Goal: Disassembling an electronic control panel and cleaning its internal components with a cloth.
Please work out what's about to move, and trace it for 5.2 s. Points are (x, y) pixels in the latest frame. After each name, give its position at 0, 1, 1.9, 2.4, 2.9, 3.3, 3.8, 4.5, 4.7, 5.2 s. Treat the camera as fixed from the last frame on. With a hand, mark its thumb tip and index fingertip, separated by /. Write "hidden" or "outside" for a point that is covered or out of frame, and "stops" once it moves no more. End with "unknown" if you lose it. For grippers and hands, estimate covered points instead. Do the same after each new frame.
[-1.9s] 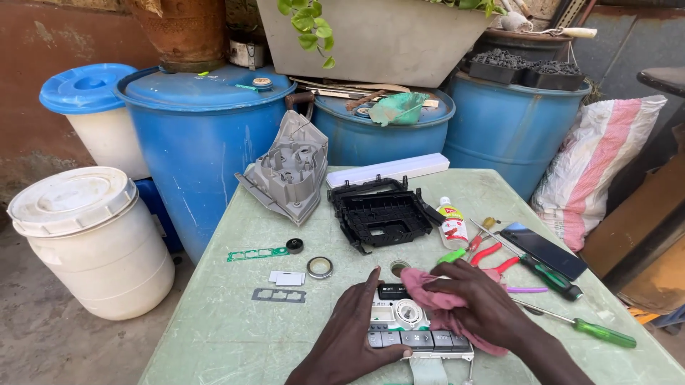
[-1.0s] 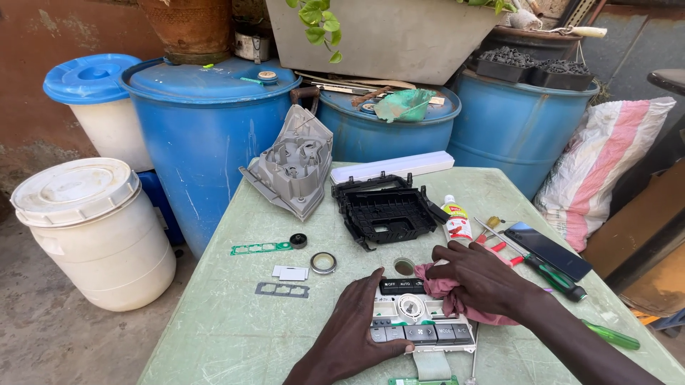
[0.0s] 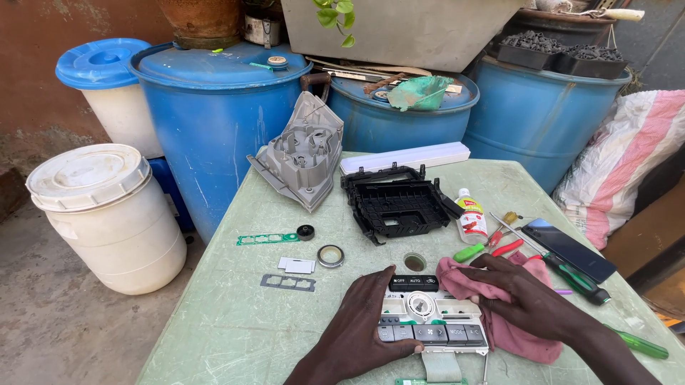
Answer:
pink cloth: (498, 303) (496, 269) (472, 292) (456, 292) (483, 280) (481, 313) (465, 294) (438, 298) (465, 305) (433, 303)
left hand: (421, 349)/(396, 268) (422, 347)/(389, 260) (420, 352)/(377, 248) (417, 353)/(377, 252) (418, 354)/(376, 249) (415, 352)/(379, 252) (416, 348)/(381, 251) (413, 347)/(377, 253) (412, 351)/(377, 251) (415, 350)/(365, 246)
right hand: (478, 299)/(455, 269) (471, 240)/(471, 218) (456, 269)/(444, 273) (419, 285)/(413, 279) (460, 252)/(453, 241) (452, 298)/(438, 283) (423, 292)/(417, 276) (405, 287)/(398, 286) (436, 284)/(439, 292) (413, 288)/(403, 282)

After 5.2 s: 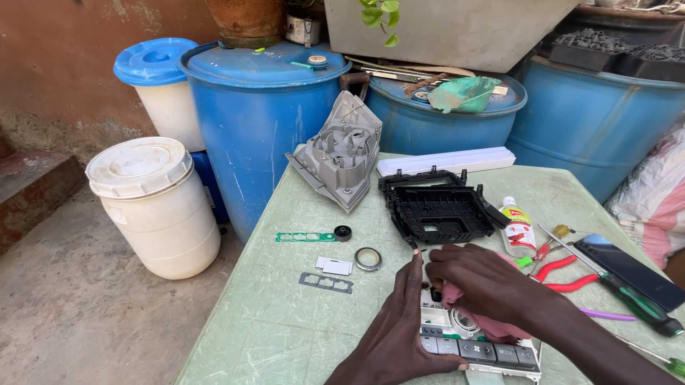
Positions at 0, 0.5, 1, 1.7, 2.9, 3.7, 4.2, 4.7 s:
pink cloth: (488, 319) (509, 306) outside outside outside stops
white control panel with grey buttons: (473, 333) (482, 334) (485, 337) (490, 335) (488, 329) (455, 320) (469, 311) (428, 314)
left hand: (468, 366)/(414, 252) (469, 368)/(420, 253) (470, 368)/(415, 254) (470, 375)/(439, 271) (473, 369)/(435, 268) (417, 313)/(406, 270) (441, 320)/(421, 276) (322, 277)/(332, 270)
right hand: (460, 299)/(450, 293) (478, 278)/(469, 266) outside (620, 376)/(603, 336) (563, 353)/(554, 289) (506, 331)/(499, 298) unknown

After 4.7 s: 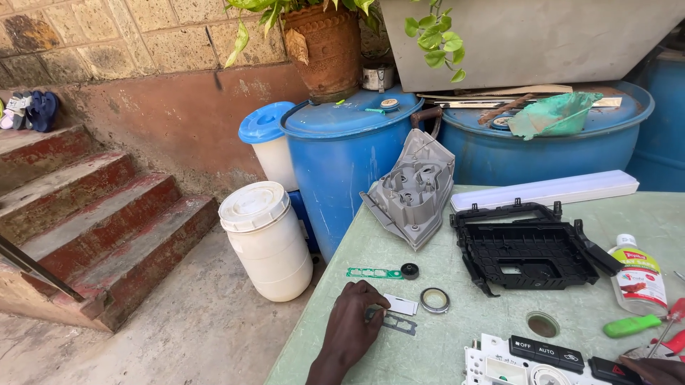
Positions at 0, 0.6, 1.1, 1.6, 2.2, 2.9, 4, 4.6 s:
white control panel with grey buttons: (530, 370) outside outside outside outside outside stops
black OFF button: (521, 346) (521, 346) (527, 344) (530, 342) (531, 343) (530, 349) (429, 380) (429, 384)
black AUTO button: (546, 353) (546, 353) (546, 353) (557, 346) (564, 341) (521, 309) outside outside
black air recirculation button: (572, 359) (572, 359) (576, 356) (638, 309) hidden hidden outside outside
left hand: (379, 312)/(390, 306) (449, 337)/(449, 334) (544, 353)/(548, 334) (551, 347)/(555, 339) (561, 342)/(567, 333) (516, 313)/(517, 303) outside/(400, 381) (402, 352)/(412, 356)
right hand: outside/(614, 352) outside/(627, 358) (573, 367)/(562, 342) (644, 324)/(629, 306) (625, 381)/(610, 363) (561, 354)/(552, 338) outside/(426, 374) outside/(407, 365)

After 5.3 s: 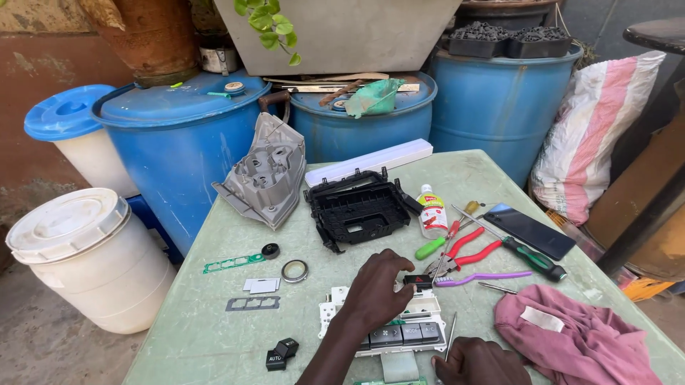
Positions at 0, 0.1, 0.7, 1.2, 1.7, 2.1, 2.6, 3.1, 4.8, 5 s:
black hazard button with red triangle: (417, 281) (414, 282) (420, 283) (422, 282) (423, 282) (423, 282) (425, 277) (408, 250) (241, 383) (241, 383)
clear-handled screwdriver: (451, 337) (447, 340) (450, 307) (450, 304) (450, 303) (448, 302) (448, 303) (482, 322) (524, 323) (495, 278)
left hand: (409, 288)/(413, 273) (412, 289)/(414, 277) (410, 289)/(414, 280) (412, 287)/(414, 283) (413, 285)/(413, 288) (413, 286)/(414, 286) (413, 280)/(417, 277) (396, 258)/(398, 245) unknown
right hand: (438, 361)/(458, 375) (450, 367)/(460, 375) (472, 320)/(461, 307) (472, 317)/(461, 303) (471, 317)/(459, 303) (470, 316)/(457, 302) (473, 319)/(455, 303) (503, 345)/(495, 334) (542, 340)/(516, 318) (548, 287)/(511, 262)

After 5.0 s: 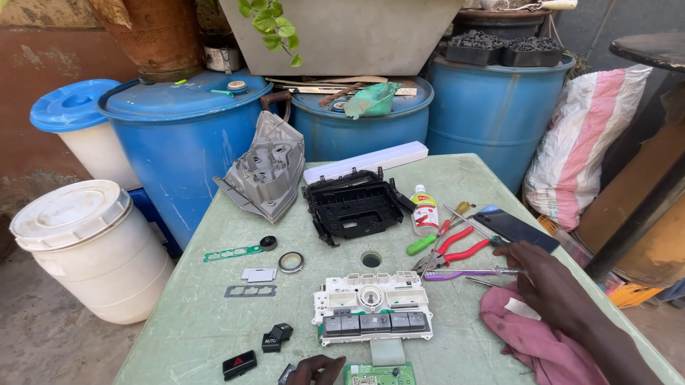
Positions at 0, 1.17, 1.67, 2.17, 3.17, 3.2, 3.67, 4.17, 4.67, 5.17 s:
pink cloth: (535, 340) (535, 340) (535, 340) (535, 340) hidden hidden hidden hidden hidden (527, 365)
white control panel with grey buttons: (372, 307) (391, 337) (382, 352) (370, 338) (311, 307) stops
black hazard button with red triangle: (239, 365) (216, 377) stops
clear-handled screwdriver: (482, 272) (490, 286) stops
green plastic strip: (232, 252) (232, 252) (232, 252) (232, 252) (232, 252) (232, 252) (238, 262) (246, 261) (259, 246) (238, 244)
round black knob: (269, 243) (269, 243) (269, 243) (269, 243) (269, 243) (269, 243) (269, 243) (254, 251) (253, 259) (252, 269)
left hand: (343, 361)/(337, 362) (289, 366)/(284, 344) outside/(350, 384) (335, 328)/(338, 298) (222, 262)/(226, 245) (220, 261)/(225, 244) (235, 266)/(239, 258) (230, 263)/(231, 267) (251, 245)/(250, 249) (235, 234)/(243, 242)
right hand: (531, 282)/(498, 257) (410, 371)/(424, 303) unknown

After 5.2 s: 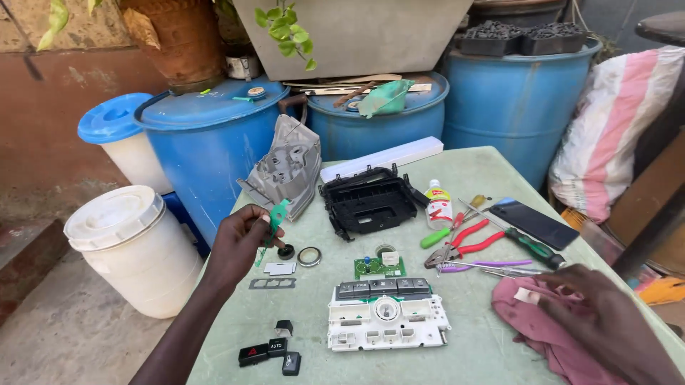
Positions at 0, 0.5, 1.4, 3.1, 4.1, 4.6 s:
pink cloth: (546, 326) (544, 355) outside hidden outside outside
green plastic strip: (272, 228) outside outside outside (362, 356) outside
left hand: (269, 219)/(276, 226) (383, 359)/(389, 339) outside/(428, 383) (329, 351)/(338, 379) (376, 326)/(387, 292) (353, 329)/(389, 294)

